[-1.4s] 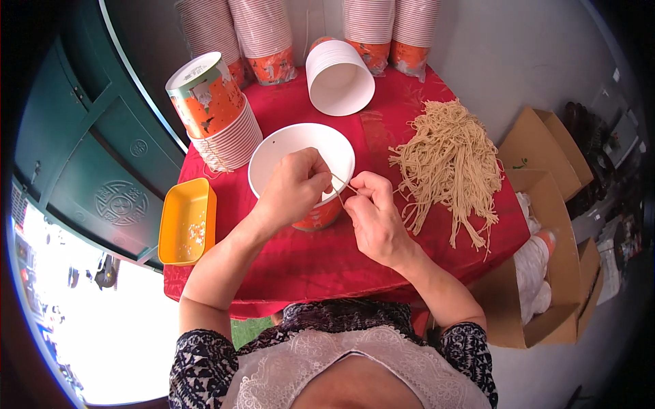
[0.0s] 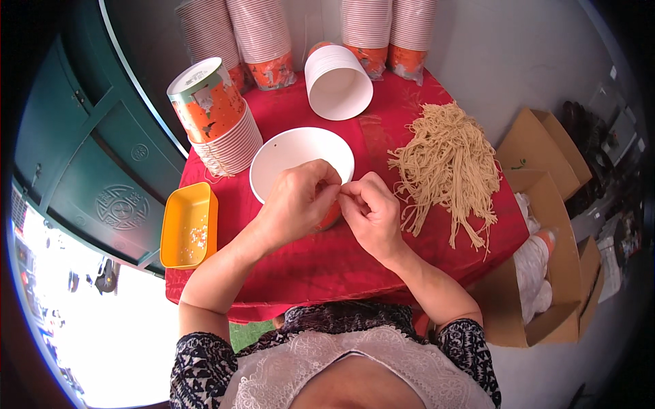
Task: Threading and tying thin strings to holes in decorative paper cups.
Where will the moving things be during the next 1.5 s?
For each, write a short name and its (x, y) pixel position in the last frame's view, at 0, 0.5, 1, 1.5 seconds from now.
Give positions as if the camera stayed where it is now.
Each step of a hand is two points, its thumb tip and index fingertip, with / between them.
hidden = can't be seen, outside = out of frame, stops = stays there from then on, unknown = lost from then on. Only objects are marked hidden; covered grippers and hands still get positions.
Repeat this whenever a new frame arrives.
left hand: (331, 189)/(332, 185) (327, 194)/(330, 187) (326, 198)/(325, 197) (318, 195)/(315, 196)
right hand: (342, 195)/(342, 191) (345, 194)/(341, 199) (351, 201)/(354, 197) (357, 202)/(364, 204)

